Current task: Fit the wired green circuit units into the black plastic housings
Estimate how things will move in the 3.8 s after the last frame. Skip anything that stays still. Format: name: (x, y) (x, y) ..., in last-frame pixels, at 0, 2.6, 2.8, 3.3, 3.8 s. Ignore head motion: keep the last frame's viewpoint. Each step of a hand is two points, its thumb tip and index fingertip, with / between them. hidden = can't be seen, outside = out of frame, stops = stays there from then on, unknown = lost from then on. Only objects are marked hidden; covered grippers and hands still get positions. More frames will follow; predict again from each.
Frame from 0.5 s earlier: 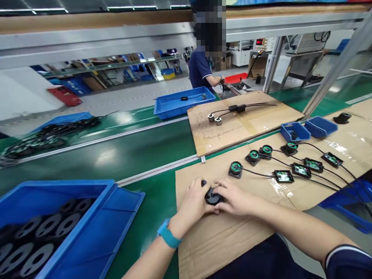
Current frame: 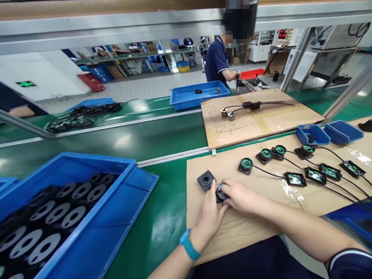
black plastic housing: (205, 181) (199, 176) (199, 175) (200, 175) (196, 174)
wired green circuit unit: (231, 116) (229, 116) (232, 119) (209, 157) (201, 165)
left hand: (225, 203)/(215, 183) (204, 177)/(199, 172) (204, 176)/(198, 171) (206, 177)/(199, 168) (203, 176)/(196, 169)
right hand: (224, 199)/(222, 194) (231, 119)/(227, 115) (232, 124)/(232, 119) (208, 162)/(205, 153) (204, 171)/(195, 163)

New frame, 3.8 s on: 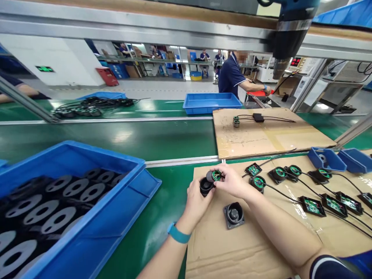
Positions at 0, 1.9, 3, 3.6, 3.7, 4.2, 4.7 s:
black plastic housing: (206, 186) (212, 179) (216, 181) (220, 187) (227, 189) (242, 190) (245, 190)
wired green circuit unit: (214, 176) (212, 177) (214, 177) (224, 185) (230, 187) (244, 187) (246, 188)
left hand: (212, 189)/(206, 179) (197, 182)/(194, 175) (219, 180)/(215, 172) (223, 187)/(222, 180) (228, 189)/(229, 184) (241, 192)/(245, 178) (253, 193)/(249, 181)
right hand: (217, 184)/(208, 173) (206, 184)/(211, 178) (256, 174)/(254, 171) (287, 189)/(285, 181) (297, 210)/(295, 202) (305, 237)/(301, 222) (301, 242)/(297, 236)

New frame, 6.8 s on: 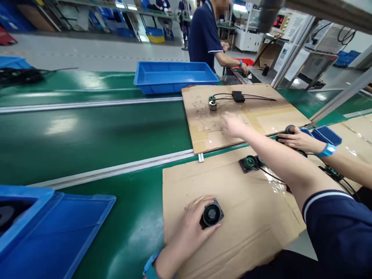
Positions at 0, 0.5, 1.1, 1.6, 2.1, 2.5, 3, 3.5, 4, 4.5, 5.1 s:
black plastic housing: (212, 214) (204, 209) (196, 203) (180, 201) (184, 202) (187, 206) (191, 208) (187, 208) (194, 202) (193, 195) (193, 194)
wired green circuit unit: (213, 103) (211, 104) (212, 134) (190, 208) (200, 199) (195, 207) (194, 209) (189, 206) (194, 202) (193, 194) (193, 192)
right hand: (226, 130)/(222, 120) (218, 110)/(210, 102) (209, 140)/(212, 133) (191, 220)/(191, 192) (201, 210)/(202, 184) (197, 215)/(194, 196) (190, 220)/(193, 203) (189, 220)/(188, 203) (188, 218)/(189, 200) (190, 202)/(191, 192) (199, 194)/(193, 185)

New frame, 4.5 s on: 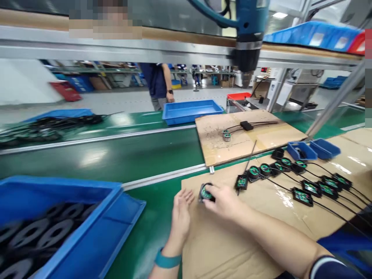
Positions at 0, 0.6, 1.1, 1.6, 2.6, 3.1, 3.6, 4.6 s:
black plastic housing: (206, 195) (205, 197) (206, 197) (199, 198) (242, 179) stops
black plastic housing: (278, 153) (278, 153) (278, 153) (278, 153) (278, 153) (277, 153) (277, 152) (213, 187)
wired green circuit unit: (207, 192) (205, 194) (205, 193) (203, 196) (244, 176) stops
left hand: (180, 193)/(186, 187) (184, 202)/(185, 185) (208, 200)/(207, 192) (202, 200)/(197, 193) (238, 180)/(231, 166) (223, 182)/(220, 176) (212, 203)/(207, 196) (215, 192)/(210, 181)
right hand: (205, 199)/(205, 191) (211, 195)/(206, 188) (245, 180)/(238, 177) (244, 181)/(242, 180) (282, 174)/(280, 175) (272, 144)/(269, 143) (276, 154)/(278, 152) (230, 138)/(227, 134)

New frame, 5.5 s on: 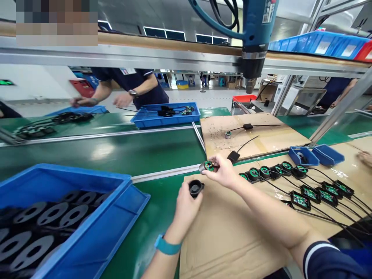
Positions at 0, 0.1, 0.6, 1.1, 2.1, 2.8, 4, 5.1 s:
black plastic housing: (195, 188) (185, 190) (191, 199) (192, 198) (195, 205) (194, 202) (192, 201) (217, 206)
wired green circuit unit: (208, 167) (203, 179) (207, 191) (208, 187) (197, 202) (196, 199) (192, 198) (219, 205)
left hand: (202, 191)/(196, 181) (193, 192)/(185, 183) (196, 203)/(190, 191) (197, 202)/(192, 191) (198, 206)/(197, 194) (196, 210)/(189, 186) (163, 200)/(174, 190) (219, 212)/(216, 205)
right hand: (203, 172)/(207, 162) (199, 186)/(202, 170) (204, 197)/(204, 184) (205, 196)/(208, 181) (191, 217)/(196, 198) (194, 209)/(194, 199) (188, 211)/(191, 200) (274, 221)/(273, 218)

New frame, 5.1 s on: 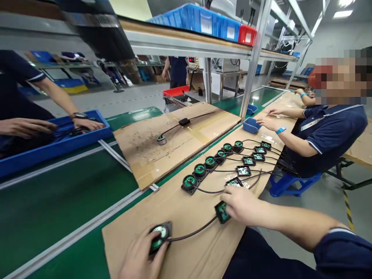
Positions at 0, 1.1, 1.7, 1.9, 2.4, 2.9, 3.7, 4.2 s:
black plastic housing: (200, 172) (200, 172) (200, 172) (200, 172) (200, 172) (200, 172) (209, 162) (216, 155)
black plastic housing: (189, 184) (189, 184) (189, 184) (189, 184) (189, 184) (189, 184) (200, 171) (207, 162)
black plastic housing: (160, 236) (190, 181) (189, 182) (189, 182) (188, 183) (190, 182) (194, 173) (206, 164)
wired green circuit unit: (200, 169) (200, 169) (200, 169) (200, 169) (200, 169) (200, 169) (209, 159) (217, 153)
wired green circuit unit: (189, 182) (189, 182) (189, 182) (189, 182) (189, 182) (189, 182) (200, 168) (207, 160)
wired green circuit unit: (158, 236) (189, 179) (189, 180) (189, 181) (188, 182) (190, 180) (194, 170) (206, 162)
wired green circuit unit in black housing: (210, 163) (210, 163) (210, 163) (210, 163) (210, 163) (218, 158) hidden hidden
wired green circuit unit in black housing: (221, 156) (228, 147) (228, 145) (234, 138) (249, 125) (247, 122) (247, 122) hidden
left hand: (167, 239)/(163, 232) (190, 188)/(195, 172) unknown
right hand: (223, 206)/(223, 203) (230, 157)/(224, 144) (229, 149)/(229, 147) (234, 142)/(235, 141) (251, 126)/(254, 128) (224, 152)/(220, 140) (213, 165)/(209, 153) (218, 158)/(215, 147)

